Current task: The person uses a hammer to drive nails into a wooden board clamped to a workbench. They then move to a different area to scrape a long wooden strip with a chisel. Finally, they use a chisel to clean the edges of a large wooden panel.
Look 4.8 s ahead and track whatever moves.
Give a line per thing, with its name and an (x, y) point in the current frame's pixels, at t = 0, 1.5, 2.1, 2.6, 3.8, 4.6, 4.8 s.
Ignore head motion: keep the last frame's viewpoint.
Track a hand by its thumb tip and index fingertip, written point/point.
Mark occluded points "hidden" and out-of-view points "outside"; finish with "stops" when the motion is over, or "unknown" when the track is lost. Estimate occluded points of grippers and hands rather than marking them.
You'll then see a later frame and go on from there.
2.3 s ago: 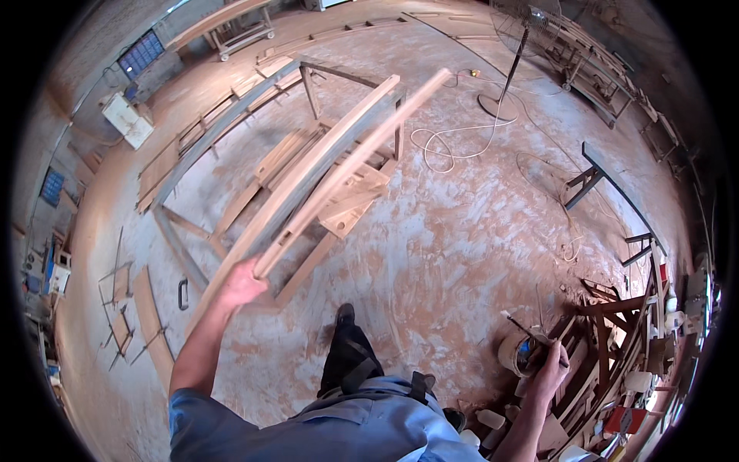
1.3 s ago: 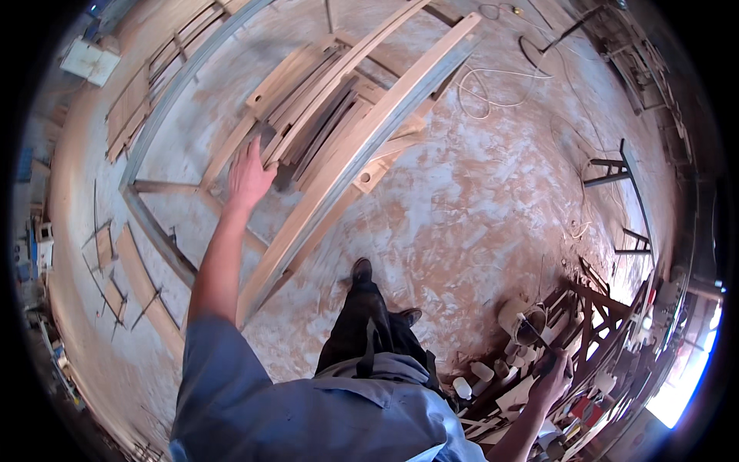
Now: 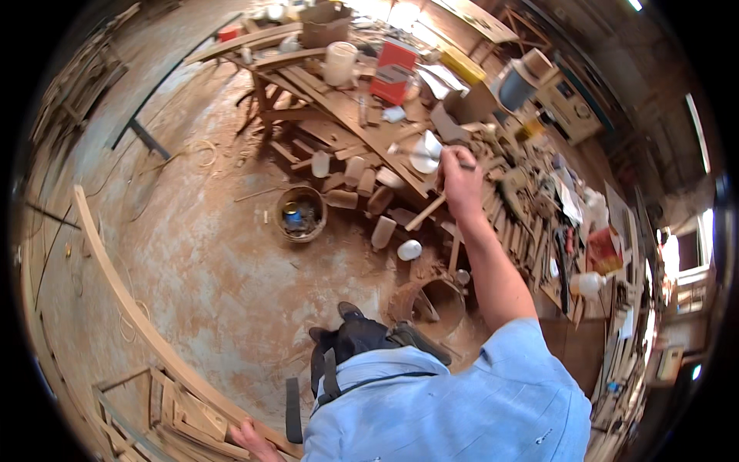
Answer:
long grooved wooden strip: (208, 395) (309, 269) (293, 308) (281, 323) (276, 320) (286, 367) (292, 402)
thin glue brush with pale tip: (433, 158) (456, 127) (337, 256) (313, 297) (310, 317) (449, 150) hidden
left hand: (244, 418)/(236, 414) (332, 304)/(316, 298) (322, 335)/(304, 327) (314, 350)/(294, 345) (307, 357)/(294, 354) (322, 382)/(315, 386) (318, 403)/(311, 408)
right hand: (444, 152)/(440, 161) (491, 115)/(482, 120) (344, 239)/(347, 246) (316, 310)/(320, 298) (313, 317)/(315, 310) (460, 144)/(453, 147) (468, 153)/(464, 155)

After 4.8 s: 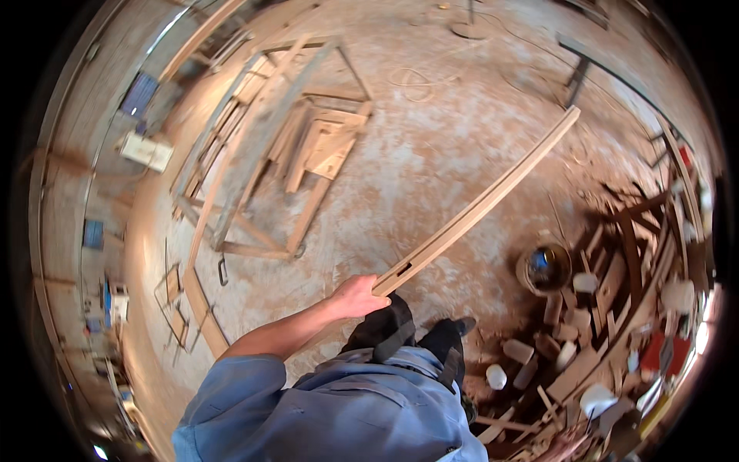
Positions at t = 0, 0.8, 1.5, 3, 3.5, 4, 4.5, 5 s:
long grooved wooden strip: (395, 277) (256, 158) (242, 179) hidden hidden hidden hidden hidden
left hand: (386, 300)/(375, 289) (254, 171)/(249, 165) (246, 175)/(243, 170) (310, 404)/(313, 400) (288, 437)/(289, 433) outside (262, 459)/(266, 457) (250, 461)/(252, 458)
right hand: (586, 435)/(583, 430) (520, 309)/(510, 315) (403, 122)/(413, 131) (204, 337)/(205, 335) (197, 394)/(200, 392) (203, 440)/(204, 438) outside outside

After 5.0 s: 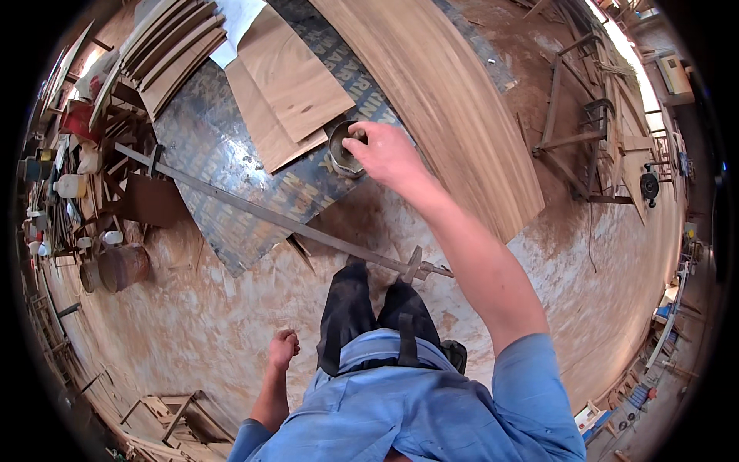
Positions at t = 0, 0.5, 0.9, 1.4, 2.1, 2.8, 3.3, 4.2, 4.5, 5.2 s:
dark-handled brush with black bristles: (356, 136) (369, 139) (373, 133) (414, 136) (566, 212) (559, 218) (549, 226) (502, 276) (493, 275) (492, 276)
left hand: (293, 336)/(296, 333) (299, 328)/(301, 324) (291, 328)/(293, 325) (282, 323)/(284, 319) (340, 347)/(338, 343) (364, 357)/(360, 354) (343, 354)/(340, 351) (333, 356)/(329, 353) (327, 357)/(324, 353) (325, 358)/(321, 354)
right hand: (349, 141)/(354, 128) (365, 143)/(365, 141) (366, 123)/(370, 137) (441, 112)/(431, 138) (564, 213)/(559, 208) (556, 219)/(551, 214) (546, 228)/(542, 224) (505, 277)/(500, 273) (496, 274)/(490, 272) (498, 276)/(490, 273)

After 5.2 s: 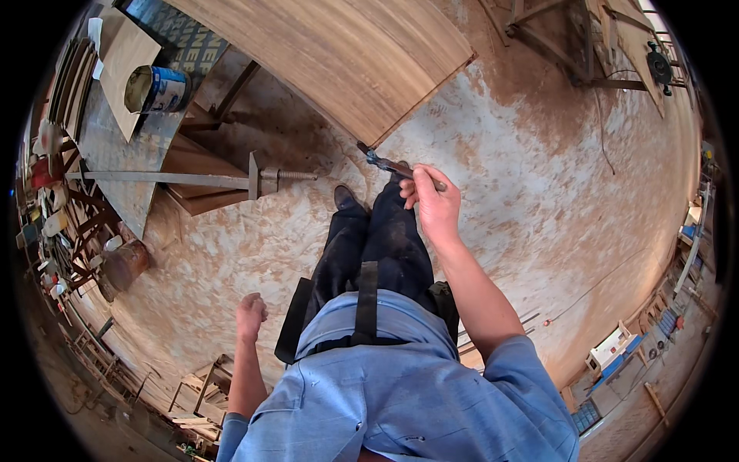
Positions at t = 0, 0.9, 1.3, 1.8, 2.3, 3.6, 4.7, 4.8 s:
dark-handled brush with black bristles: (398, 169) (513, 53) (472, 8) (424, 23) (439, 38) outside outside outside
large long wooden panel: (294, 25) (294, 25) outside outside (301, 55) (339, 102) (362, 103) (365, 101)
left hand: (260, 299)/(261, 295) (304, 101)/(291, 96) (268, 89)/(257, 105) (258, 92)/(267, 115) (376, 222)/(381, 229) (374, 239)/(377, 240) (382, 231)/(384, 234) (381, 229)/(385, 232)
right hand: (417, 168)/(408, 166) (530, 57)/(520, 54) (469, 11)/(463, 10) (416, 27)/(413, 24) (443, 51)/(433, 54) outside outside outside

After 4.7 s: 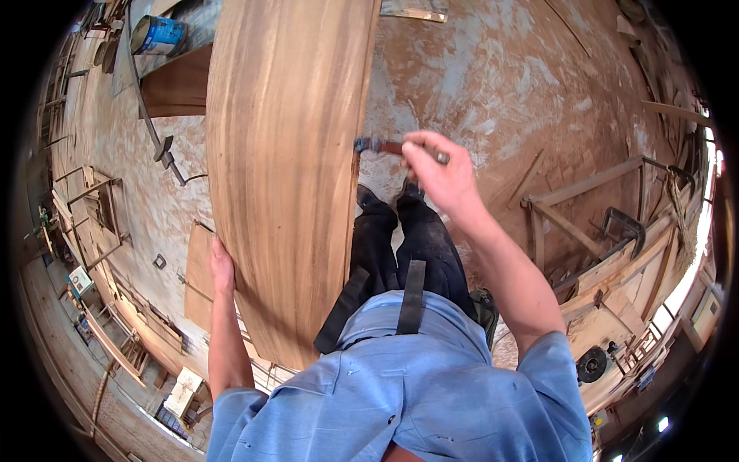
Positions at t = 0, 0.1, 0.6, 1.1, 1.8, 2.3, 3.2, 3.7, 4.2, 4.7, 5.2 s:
dark-handled brush with black bristles: (398, 148) (403, 132) (415, 155) (139, 150) (148, 156) (144, 220) hidden hidden hidden hidden hidden
large long wooden panel: (285, 150) (287, 151) (290, 158) (217, 213) (205, 209) (200, 204) (281, 54) (295, 45) (299, 47) (304, 48) (291, 48)
left hand: (215, 238)/(226, 237) (216, 237)/(227, 237) (235, 250)/(239, 251) (224, 288)/(227, 283) (221, 304)/(216, 313) (221, 303)/(214, 313) (244, 306)/(243, 294) (267, 320)/(262, 313) (278, 324)/(274, 320) (285, 327)/(282, 326) (284, 326)/(282, 325)
right hand: (406, 154)/(404, 148) (407, 140)/(405, 134) (425, 165)/(422, 150) (122, 135)/(139, 135) (135, 153)/(150, 141) (154, 238)/(143, 219) unknown

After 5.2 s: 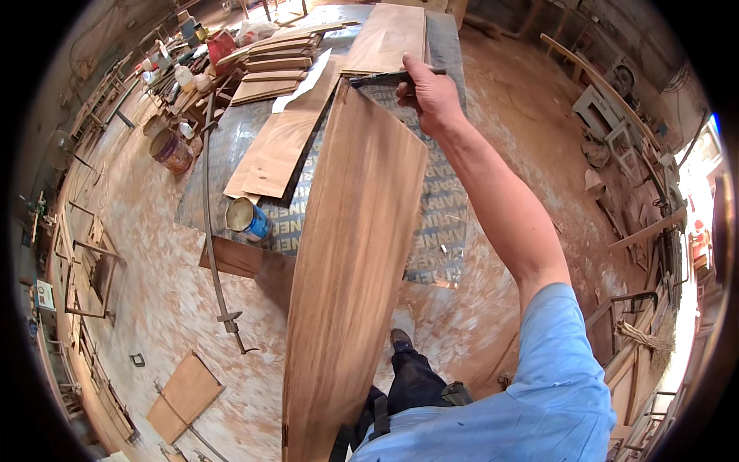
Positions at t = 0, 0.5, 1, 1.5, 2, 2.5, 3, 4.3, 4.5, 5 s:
dark-handled brush with black bristles: (395, 77) (390, 82) (451, 146) (447, 149) (440, 171) (443, 146) (479, 128) (404, 155) (404, 160) (507, 148)
large long wooden panel: (344, 271) (338, 275) (319, 282) (310, 288) (310, 286) (311, 287) (327, 278) (371, 328) stops
left hand: outside outside (290, 458)/(287, 455) (290, 459)/(285, 455) (292, 458)/(287, 453) (294, 461)/(288, 456) outside outside outside outside
right hand: (409, 54)/(404, 68) (400, 60)/(397, 76) (467, 134)/(458, 144) (459, 140)/(451, 146) (446, 166)/(441, 165) (446, 133)/(442, 141) (486, 115)/(481, 126) (398, 151)/(404, 154) (398, 155)/(405, 158) (506, 138)/(508, 146)

